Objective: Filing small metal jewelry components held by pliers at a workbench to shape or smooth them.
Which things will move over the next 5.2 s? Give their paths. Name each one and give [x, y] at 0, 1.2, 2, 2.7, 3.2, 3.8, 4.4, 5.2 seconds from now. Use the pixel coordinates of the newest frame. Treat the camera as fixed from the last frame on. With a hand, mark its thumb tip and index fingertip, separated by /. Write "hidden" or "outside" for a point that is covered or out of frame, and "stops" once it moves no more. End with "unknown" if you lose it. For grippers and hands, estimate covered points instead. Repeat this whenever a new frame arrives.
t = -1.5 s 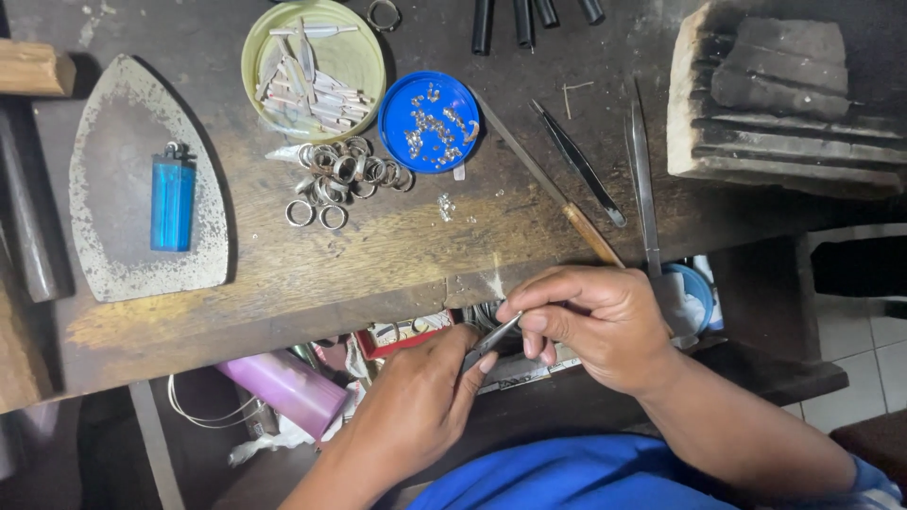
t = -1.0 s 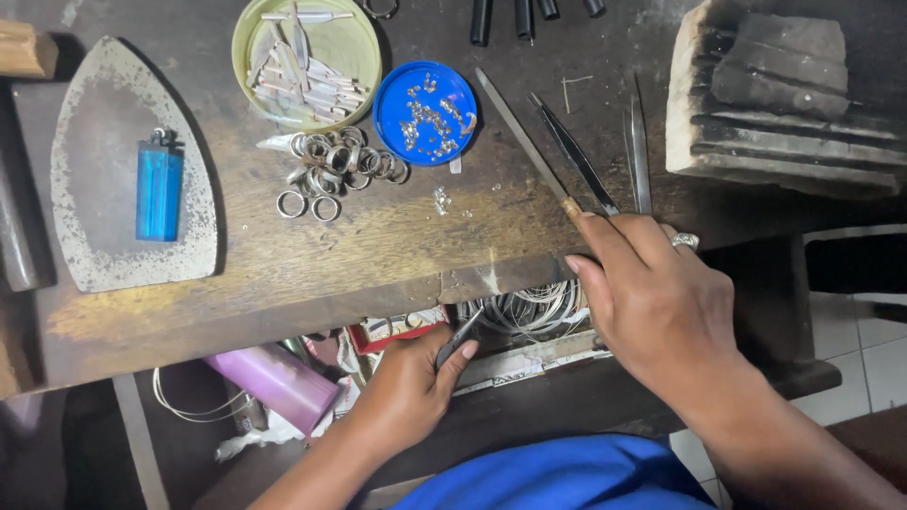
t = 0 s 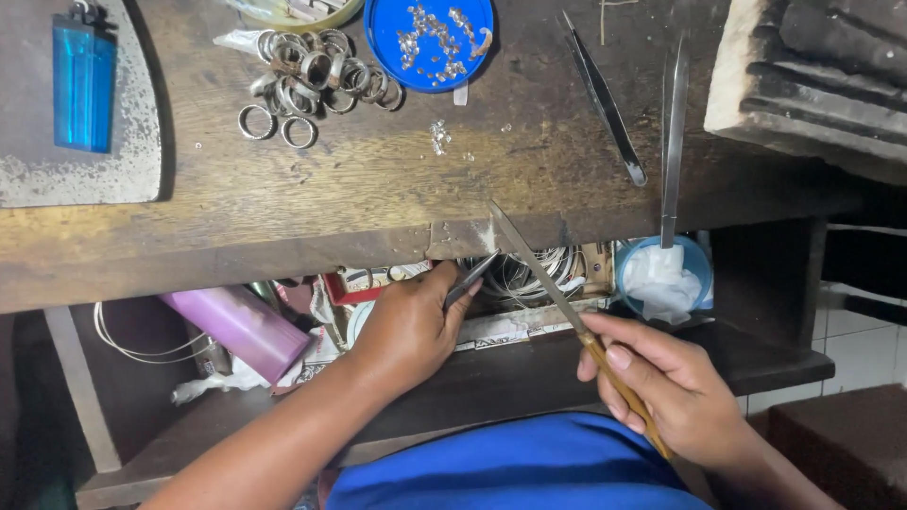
long metal file with wooden handle: [570, 315] [556, 283] [527, 283] [529, 288] [541, 263] [538, 300] [514, 222] [521, 240]
dark needle-nose pliers: [462, 288] [464, 286] [462, 285] [461, 284] [463, 283] [463, 285] [472, 321] [475, 342]
left hand: [471, 292]/[457, 292] [470, 292]/[462, 289] [470, 292]/[466, 287] [469, 292]/[462, 289] [467, 293]/[460, 289] [465, 294]/[461, 287] [482, 336]/[453, 335] [488, 362]/[464, 357]
right hand: [614, 358]/[582, 314] [598, 342]/[582, 295] [566, 330]/[548, 288] [568, 335]/[550, 294] [580, 319]/[569, 273] [575, 348]/[558, 307] [540, 321]/[548, 245] [527, 330]/[549, 277]

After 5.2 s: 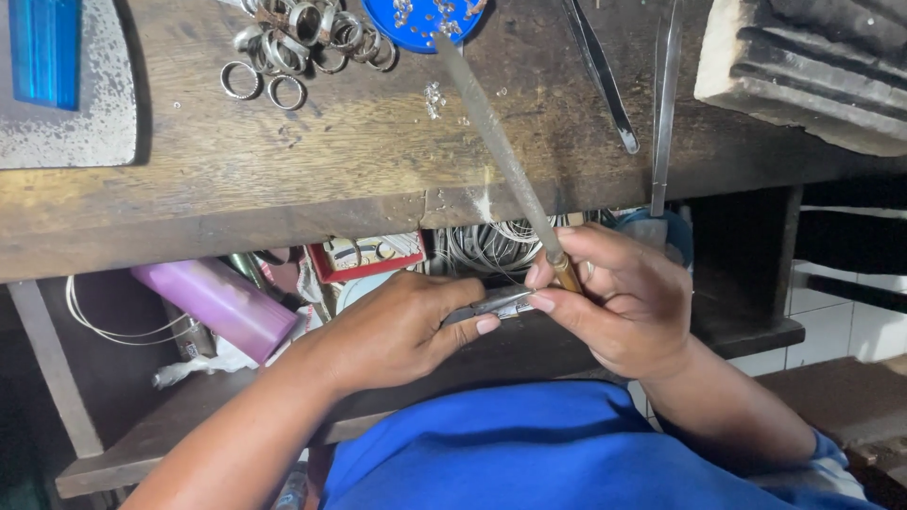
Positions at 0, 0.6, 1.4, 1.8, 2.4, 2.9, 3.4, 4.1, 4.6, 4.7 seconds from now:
long metal file with wooden handle: [529, 201] [542, 172] [538, 169] [538, 173] [564, 255] [531, 264] [521, 247] [550, 247] [540, 261] [562, 283]
dark needle-nose pliers: [479, 309] [483, 307] [482, 302] [484, 302] [460, 257] stops
left hand: [494, 326]/[467, 324] [493, 324]/[477, 318] [494, 319]/[484, 306] [496, 320]/[480, 312] [470, 268]/[453, 274] [471, 263]/[451, 281] [470, 263]/[451, 280] [469, 265]/[450, 282] [471, 266]/[454, 276] [470, 265]/[457, 274]
right hand: [532, 294]/[557, 238] [537, 300]/[555, 219] [535, 296]/[548, 217] [534, 293]/[545, 220] [600, 304]/[578, 257] [568, 313]/[546, 272] [556, 298]/[540, 257] [591, 306]/[572, 263] [580, 306]/[556, 267] [600, 322]/[575, 288]

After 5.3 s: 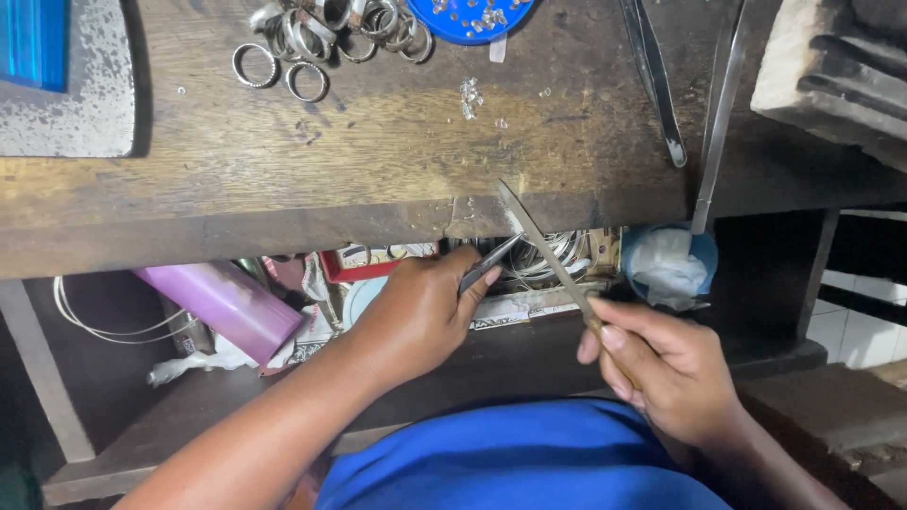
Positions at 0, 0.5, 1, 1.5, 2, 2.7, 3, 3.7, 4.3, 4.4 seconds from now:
long metal file with wooden handle: [572, 289] [563, 274] [534, 217] [549, 216] [553, 205] [588, 294] [578, 314] [549, 260] [564, 276] [582, 302]
dark needle-nose pliers: [480, 268] [479, 267] [496, 323] [500, 328] [499, 323] [480, 268] stops
left hand: [492, 276]/[476, 284] [491, 277]/[471, 287] [510, 338]/[480, 334] [515, 347]/[492, 339] [515, 342]/[488, 332] [490, 277]/[469, 284] stops
right hand: [610, 339]/[590, 298] [598, 325]/[579, 280] [561, 325]/[570, 245] [556, 323]/[584, 265] [557, 319]/[587, 252] [628, 351]/[604, 302] [617, 367]/[590, 322] [586, 316]/[565, 273] [603, 326]/[577, 280] [618, 352]/[597, 309]

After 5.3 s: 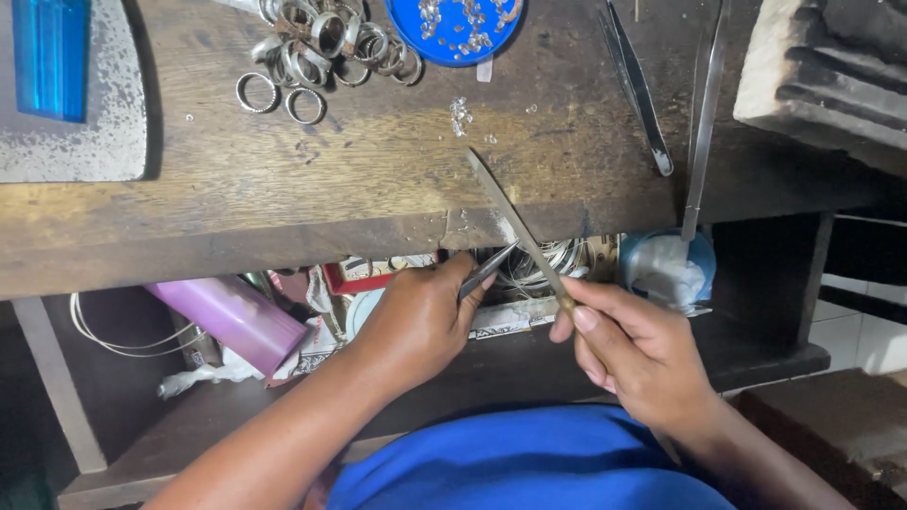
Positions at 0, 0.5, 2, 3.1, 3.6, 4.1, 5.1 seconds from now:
long metal file with wooden handle: [544, 266] [551, 241] [531, 239] [532, 226] [532, 217] [527, 216] [520, 218]
dark needle-nose pliers: [480, 275] [479, 274] [478, 274] [491, 323] stops
left hand: [485, 283]/[475, 286] [482, 284]/[475, 282] [485, 283]/[470, 283] [509, 341]/[481, 338] [509, 340]/[484, 331] [500, 336]/[477, 325] [500, 334]/[478, 322]
right hand: [583, 320]/[562, 278] [594, 301]/[576, 257] [580, 291]/[557, 251] [544, 310]/[567, 261] [539, 315]/[567, 260] [541, 312]/[569, 253] [543, 309]/[565, 245]

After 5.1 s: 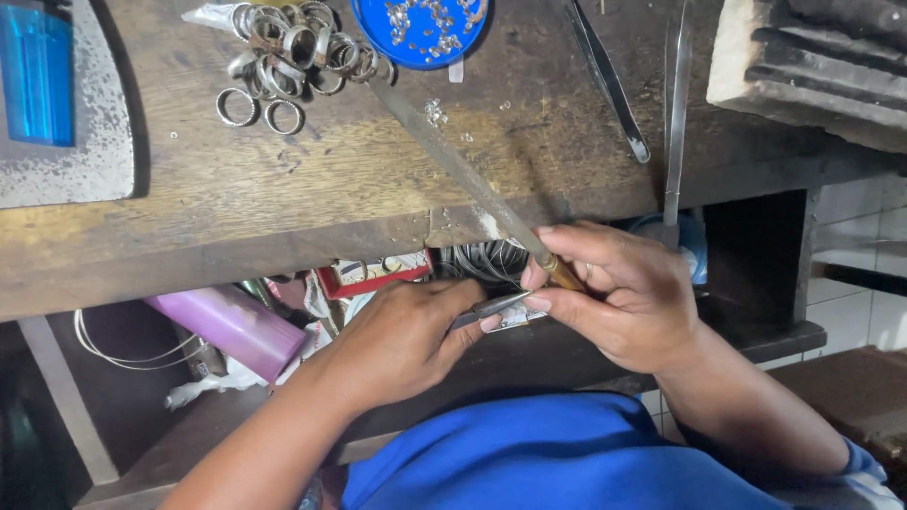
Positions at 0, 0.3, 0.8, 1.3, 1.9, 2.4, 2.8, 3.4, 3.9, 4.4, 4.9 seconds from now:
long metal file with wooden handle: [502, 213] [513, 202] [566, 304] [563, 299] [553, 288] [498, 212] [495, 226] [507, 216] [505, 211] [535, 213] [553, 288]
dark needle-nose pliers: [479, 312] [479, 295] [468, 276] [468, 276] [465, 276] [475, 311] [477, 324] [478, 321] [478, 316] [460, 275] [465, 274]
left hand: [491, 327]/[471, 317] [482, 310]/[465, 312] [479, 285]/[466, 280] [476, 283]/[462, 287] [474, 283]/[461, 290] [486, 327]/[465, 326] [493, 341]/[464, 339] [493, 337]/[470, 331] [492, 333]/[470, 327] [470, 287]/[448, 293] [471, 283]/[455, 281]
right hand: [531, 300]/[546, 236] [535, 283]/[550, 220] [609, 352]/[580, 309] [605, 347]/[579, 307] [590, 333]/[567, 296] [533, 298]/[539, 234] [528, 308]/[540, 252] [526, 305]/[545, 251] [524, 300]/[544, 249] [573, 296]/[570, 234] [598, 331]/[569, 294]

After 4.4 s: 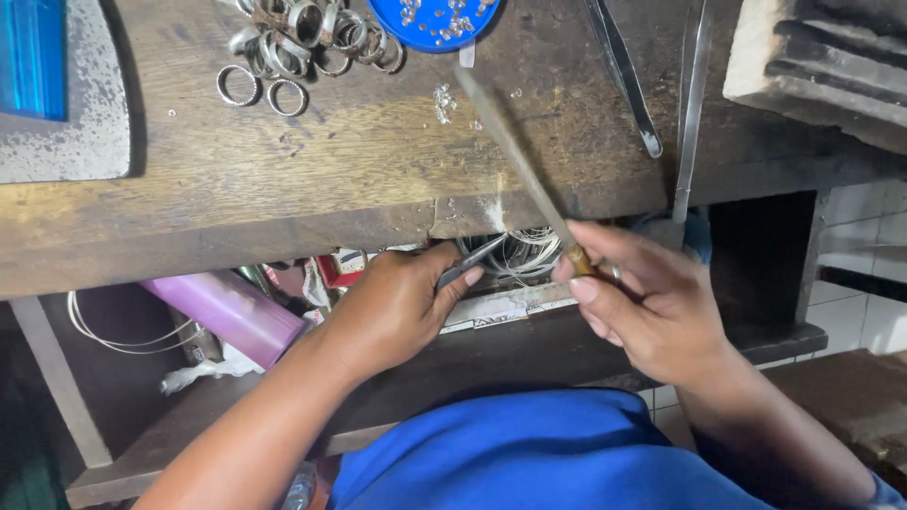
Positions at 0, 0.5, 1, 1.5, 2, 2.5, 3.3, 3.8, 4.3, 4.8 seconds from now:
long metal file with wooden handle: [544, 203] [558, 281] [544, 267] [533, 254] [552, 279] [546, 276] [515, 197] [526, 182] [517, 186] [554, 187]
dark needle-nose pliers: [463, 265] [468, 264] [468, 264] [467, 264] [468, 265] [465, 266] [478, 306] [480, 307] [477, 303] [467, 275]
left hand: [474, 277]/[451, 282] [474, 273]/[458, 271] [474, 273]/[459, 270] [475, 273]/[459, 275] [475, 273]/[461, 273] [473, 274]/[460, 274] [498, 322]/[468, 317] [495, 321]/[473, 317] [491, 316]/[459, 315] [474, 287]/[451, 288]
right hand: [579, 289]/[579, 226] [602, 325]/[574, 287] [581, 313]/[559, 271] [572, 304]/[550, 263] [589, 328]/[566, 286] [584, 323]/[560, 284] [528, 288]/[543, 236] [540, 294]/[561, 224] [537, 288]/[551, 225] [580, 273]/[582, 216]

